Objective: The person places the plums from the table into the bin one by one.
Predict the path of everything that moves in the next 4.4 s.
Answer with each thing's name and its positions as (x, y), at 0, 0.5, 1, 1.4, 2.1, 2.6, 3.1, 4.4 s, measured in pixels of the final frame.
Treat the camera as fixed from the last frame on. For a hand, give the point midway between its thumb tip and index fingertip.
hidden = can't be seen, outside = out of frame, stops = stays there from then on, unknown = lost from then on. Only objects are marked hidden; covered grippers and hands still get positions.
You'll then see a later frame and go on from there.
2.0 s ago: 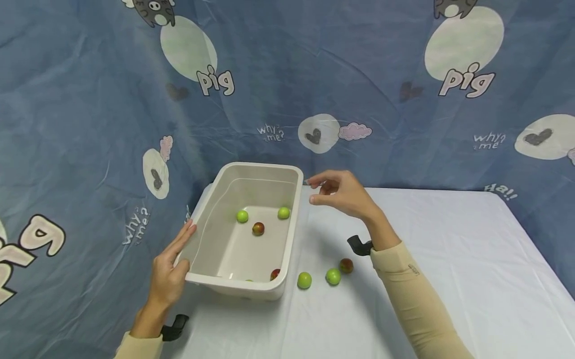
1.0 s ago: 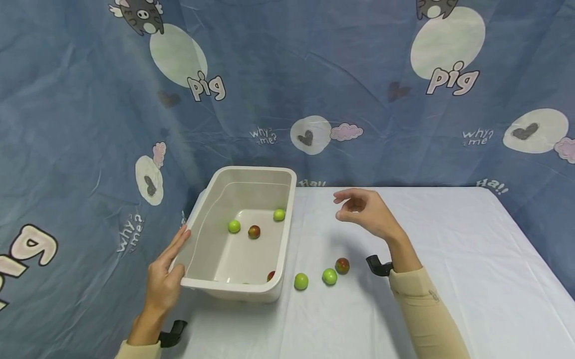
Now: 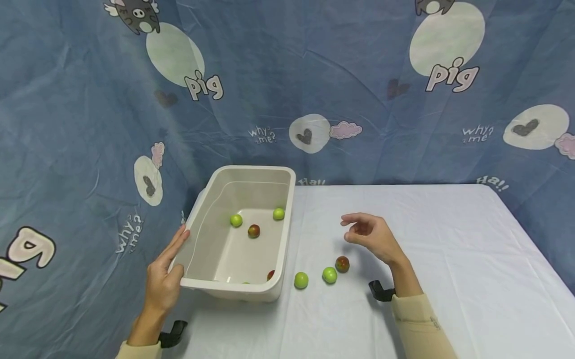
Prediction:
red-green plum: (342, 263) (342, 263) (342, 263) (342, 263) (342, 263) (342, 264) (343, 258) (337, 239)
right hand: (334, 228) (335, 238) (334, 243) (333, 246) (329, 256) (328, 264) (330, 258) (325, 237)

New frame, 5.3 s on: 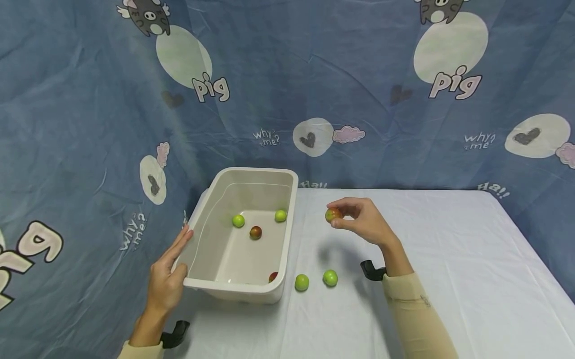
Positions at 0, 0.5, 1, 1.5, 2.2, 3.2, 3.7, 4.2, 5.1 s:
red-green plum: (333, 215) (319, 201) (306, 196) (291, 195) (277, 199) (268, 253) stops
right hand: (320, 216) (307, 203) (294, 197) (279, 197) (264, 200) (283, 199) (303, 196) (322, 196) (331, 217)

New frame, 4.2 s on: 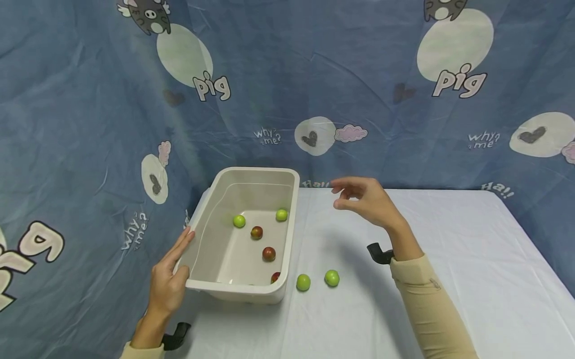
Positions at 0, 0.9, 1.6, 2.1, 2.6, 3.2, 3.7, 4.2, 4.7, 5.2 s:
green plum: (332, 278) (332, 278) (332, 278) (332, 278) (332, 278) (332, 278) (333, 277) (333, 277) (332, 273) (329, 265)
right hand: (323, 196) (333, 217) (330, 242) (327, 257) (324, 267) (322, 273) (320, 277) (320, 277) (320, 273) (318, 265)

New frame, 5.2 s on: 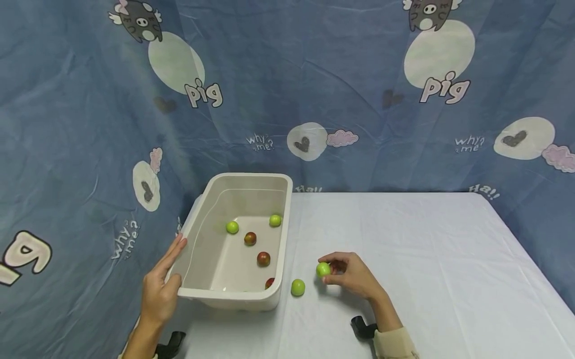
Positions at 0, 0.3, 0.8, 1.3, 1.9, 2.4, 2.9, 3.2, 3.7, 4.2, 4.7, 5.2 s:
green plum: (323, 269) (325, 264) (327, 242) (329, 222) (325, 210) (311, 202) (293, 197) (284, 194) (269, 194) (257, 195) (262, 242) (262, 242)
right hand: (313, 270) (314, 263) (316, 244) (318, 224) (315, 211) (302, 204) (287, 199) (279, 196) (267, 196) (257, 197) (259, 197) (273, 197)

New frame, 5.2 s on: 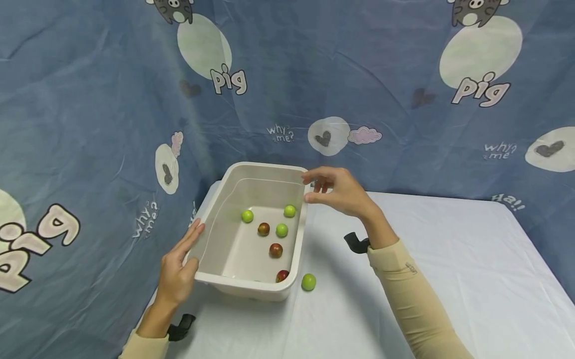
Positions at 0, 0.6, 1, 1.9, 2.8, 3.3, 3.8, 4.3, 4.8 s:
right hand: (294, 190) (306, 196) (312, 205) (310, 229) (307, 252) (303, 260) (302, 267) (300, 273) (298, 277)

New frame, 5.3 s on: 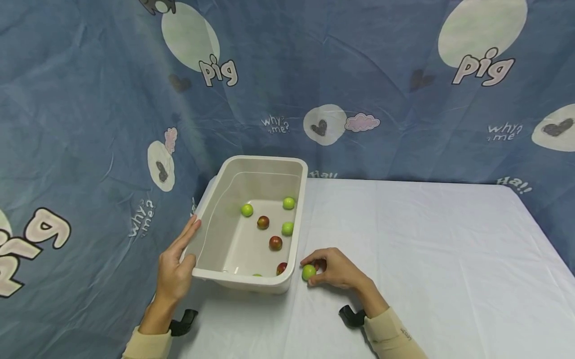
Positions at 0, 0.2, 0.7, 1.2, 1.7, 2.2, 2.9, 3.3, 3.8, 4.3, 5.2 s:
green plum: (309, 272) (309, 271) (318, 258) (323, 245) (330, 230) (325, 205) (314, 192) (304, 189) (284, 187) (263, 229) (263, 229)
right hand: (296, 273) (296, 271) (305, 258) (311, 245) (317, 229) (313, 205) (303, 193) (293, 189) (276, 187) (267, 187) (301, 191)

